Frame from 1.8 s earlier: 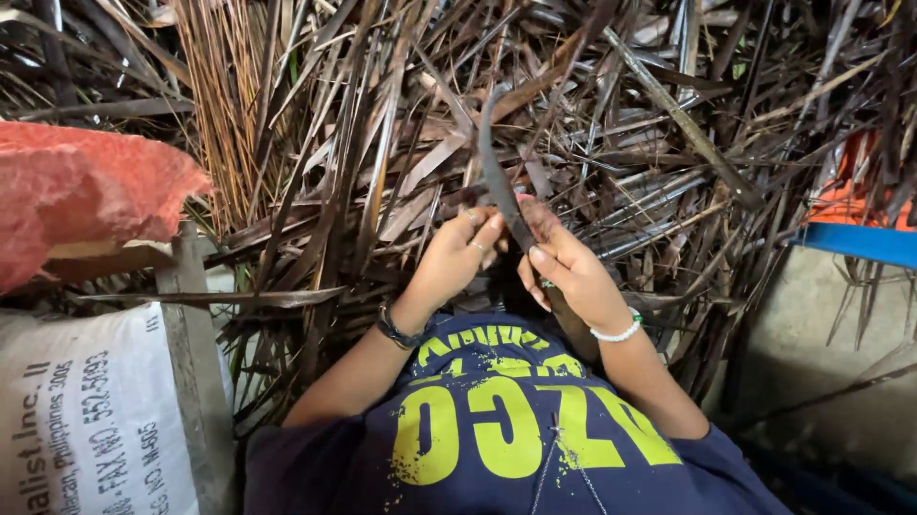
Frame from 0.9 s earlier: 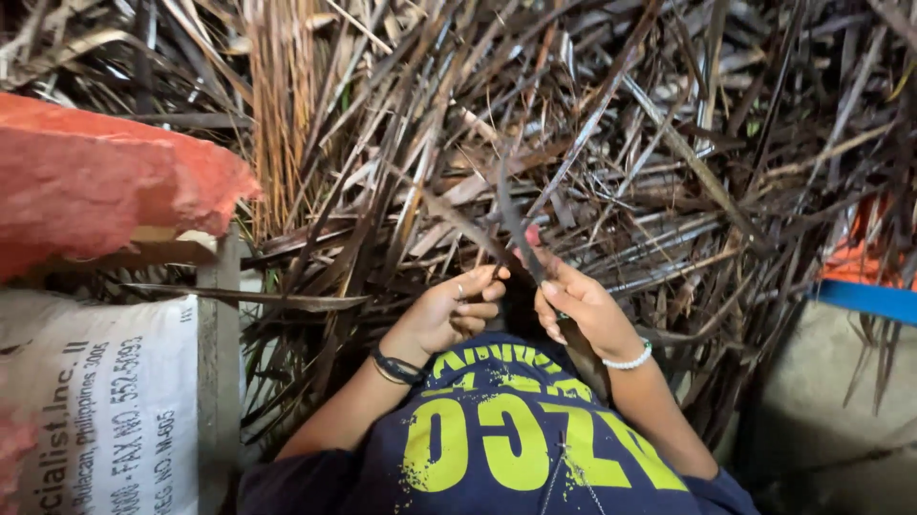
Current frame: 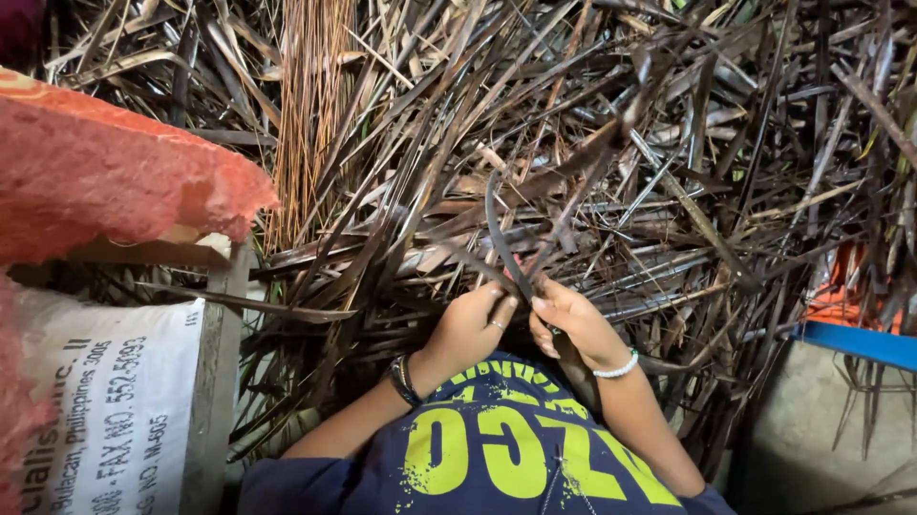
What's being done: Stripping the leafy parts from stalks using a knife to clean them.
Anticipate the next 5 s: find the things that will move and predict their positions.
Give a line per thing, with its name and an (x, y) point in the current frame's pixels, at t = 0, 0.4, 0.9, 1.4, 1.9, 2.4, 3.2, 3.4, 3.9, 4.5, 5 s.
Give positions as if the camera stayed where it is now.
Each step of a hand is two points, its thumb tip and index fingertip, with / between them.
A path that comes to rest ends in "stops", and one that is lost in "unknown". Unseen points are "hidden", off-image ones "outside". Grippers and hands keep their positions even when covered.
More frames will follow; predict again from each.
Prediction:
curved knife with wooden handle: (521, 285) (534, 277) (567, 305) (526, 296) (525, 303) (538, 288) (534, 295) (548, 281) (591, 259) (535, 296) (537, 297)
dried palm leaf stalk: (587, 179) (570, 210) (549, 248) (564, 258) (567, 275) (574, 253) (574, 252) (579, 248) (599, 237) (580, 254) (574, 253)
left hand: (526, 296)/(515, 303) (511, 293)/(505, 300) (510, 300)/(521, 310) (521, 306)/(524, 327) (511, 313)/(505, 315) (508, 309)/(509, 307) (491, 312)/(504, 299) (484, 315)/(504, 300) (452, 339)/(463, 328) (479, 333)/(486, 325) (472, 326)/(480, 312)
right hand: (536, 301)/(516, 282) (548, 293)/(541, 286) (587, 323)/(566, 297) (544, 309)/(521, 292) (545, 318)/(525, 308) (551, 300)/(541, 298) (548, 312)/(535, 310) (554, 316)/(548, 314) (597, 270)/(591, 266) (550, 309)/(536, 300) (549, 309)/(527, 287)

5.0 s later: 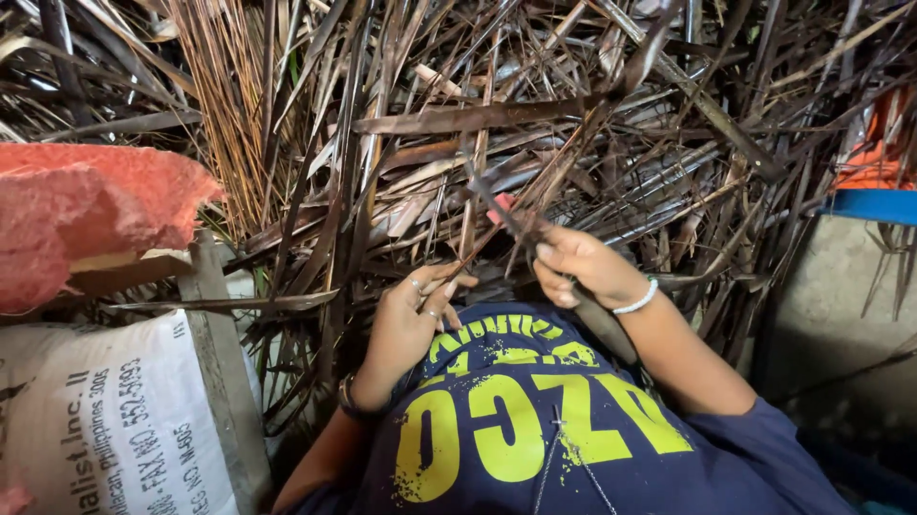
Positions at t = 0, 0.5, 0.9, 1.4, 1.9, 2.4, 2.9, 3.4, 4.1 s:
curved knife with wooden handle: (521, 236) (540, 223) (557, 181) (553, 182) (660, 93) (534, 201) (529, 211) (601, 154) (711, 126)
dried palm leaf stalk: (556, 179) (558, 172) (560, 164) (551, 162) (580, 156) (540, 185) (530, 203) (559, 192) (544, 225)
left hand: (454, 285)/(461, 267) (441, 290)/(461, 270) (432, 313)/(447, 289) (416, 336)/(422, 341) (398, 358)/(406, 374) (420, 310)/(434, 305) (382, 315)/(411, 304) (389, 334)/(402, 313) (363, 311)/(373, 285)
right hand: (538, 248)/(509, 227) (553, 237)/(529, 222) (563, 195)/(554, 196) (561, 189)/(544, 169) (662, 105)/(662, 72) (545, 209)/(547, 157) (537, 228)/(512, 206) (603, 145)/(587, 127) (702, 124)/(722, 83)

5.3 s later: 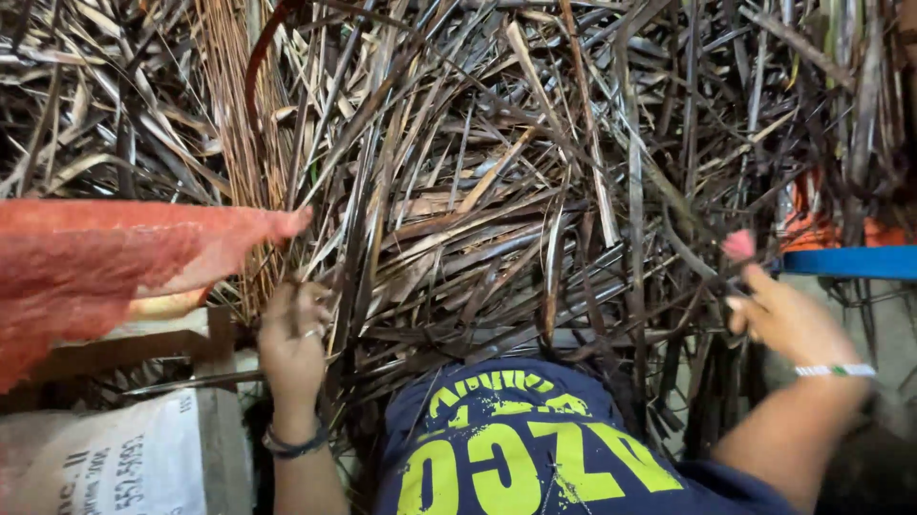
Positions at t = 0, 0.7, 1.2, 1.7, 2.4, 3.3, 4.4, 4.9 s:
curved knife with wooden handle: (712, 279) (736, 233) hidden hidden (501, 249) (513, 270) (508, 286) (500, 301)
dried palm leaf stalk: (358, 179) (460, 185) (470, 198) (513, 187) (547, 229) (593, 212) (603, 227) (602, 237)
left hand: (307, 300)/(309, 279) (432, 290)/(434, 264) (450, 273)/(450, 247) (482, 278)/(477, 249) (490, 283)/(496, 270) (499, 285)/(504, 272) (487, 298)/(500, 293) (492, 299)/(500, 319)
right hand: (737, 305)/(732, 280) (747, 279)/(739, 279) unknown

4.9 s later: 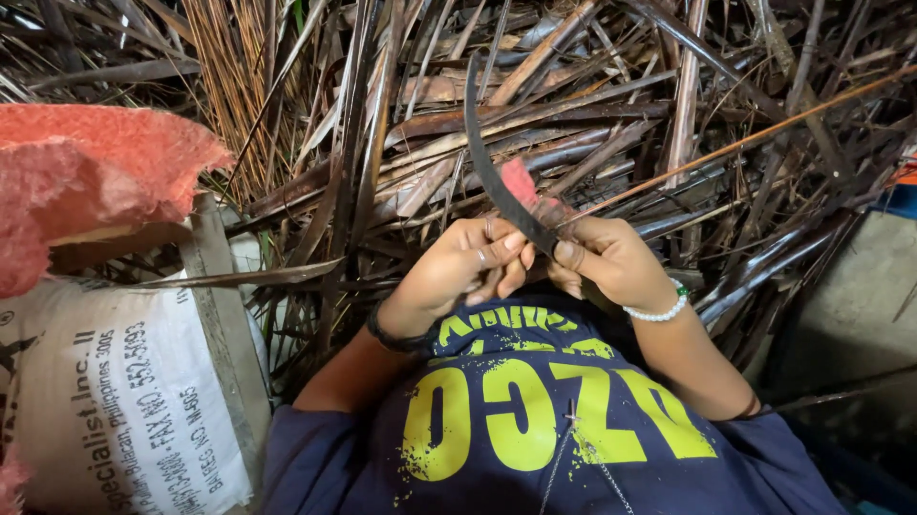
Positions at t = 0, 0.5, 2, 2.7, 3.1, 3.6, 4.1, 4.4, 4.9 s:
curved knife with wooden handle: (530, 229) (535, 212) (598, 197) (607, 168) (711, 124) (771, 114) (796, 111) (801, 108) (790, 114)
dried palm leaf stalk: (688, 167) (660, 139) (635, 168) (665, 139) (673, 139) (695, 140) (693, 146) (699, 144) (710, 141)
left hand: (522, 236)/(528, 262) (518, 238)/(530, 265) (498, 244)/(507, 236) (483, 243)/(499, 253) (452, 257)/(464, 264) (408, 260)/(424, 263) (348, 270)/(361, 283) (365, 268)/(378, 279) (363, 263)/(381, 247)
right hand: (556, 247)/(537, 239) (560, 229)/(554, 249) (601, 213)/(588, 211) (611, 193)/(608, 211) (720, 128)/(688, 136) (765, 131)/(749, 113) (793, 119)/(765, 114) (783, 138)/(776, 84) (786, 142)/(770, 96)

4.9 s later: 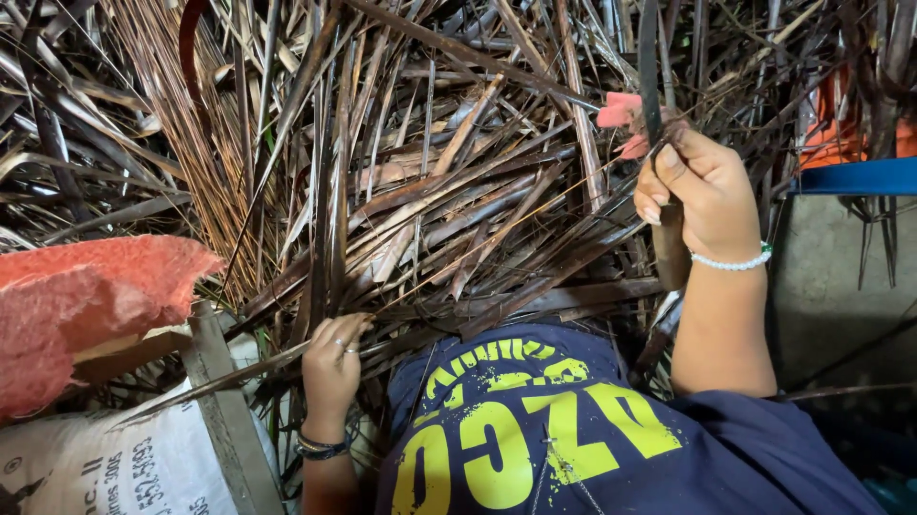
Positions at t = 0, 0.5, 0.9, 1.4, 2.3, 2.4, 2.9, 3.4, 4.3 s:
curved knife with wooden handle: (655, 132) (690, 124) (750, 100) outside (485, 244) (487, 240) (495, 242) (589, 162) (570, 173)
dried palm leaf stalk: (609, 164) (615, 170) (614, 167) (602, 225) (575, 131) (573, 132) (592, 139) (607, 136) (594, 151)
left hand: (350, 332)/(364, 314) (335, 345)/(351, 337) (288, 368)/(302, 355) (210, 399)/(224, 391) (492, 251)/(492, 273) (492, 252)/(490, 270) (482, 254)/(488, 254) (435, 290)/(444, 275) (396, 307)/(405, 293)
right hand: (659, 152)/(637, 122) (693, 137)/(670, 118) (746, 101)/(728, 89) outside (511, 261)/(499, 267) (513, 258)/(504, 265) (515, 247)/(499, 246) (596, 177)/(582, 180) (584, 191)/(572, 197)

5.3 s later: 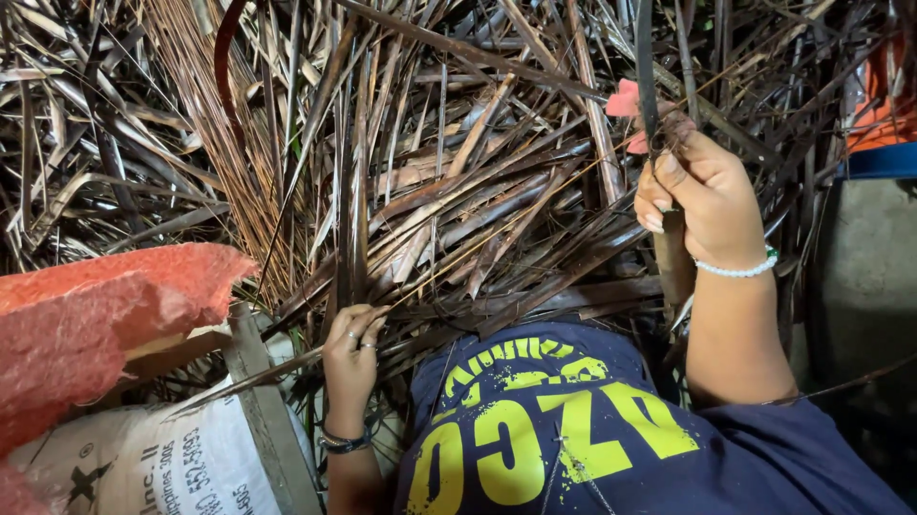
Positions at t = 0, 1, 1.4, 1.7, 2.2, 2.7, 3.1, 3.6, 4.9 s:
curved knife with wooden handle: (653, 140) (655, 146) (643, 149) (634, 159) (637, 148) (636, 146) (623, 157) (868, 119) (546, 231)
dried palm leaf stalk: (602, 160) (601, 166) (602, 159) (595, 168) (592, 163) (585, 161) (579, 167) (576, 227) (473, 219)
left hand: (374, 324)/(380, 307) (367, 317)/(368, 307) (372, 319)/(373, 299) (370, 316)/(370, 301) (360, 314)/(363, 303) (374, 306)/(375, 299) (380, 318)/(389, 302) (278, 367)/(280, 349) (474, 229)/(463, 238)
right hand: (658, 158)/(640, 120) (659, 165)/(642, 127) (652, 173)/(639, 114) (643, 181)/(632, 111) (646, 180)/(632, 116) (643, 183)/(620, 135) (630, 175)/(609, 129) (859, 99)/outside (578, 248)/(559, 207)

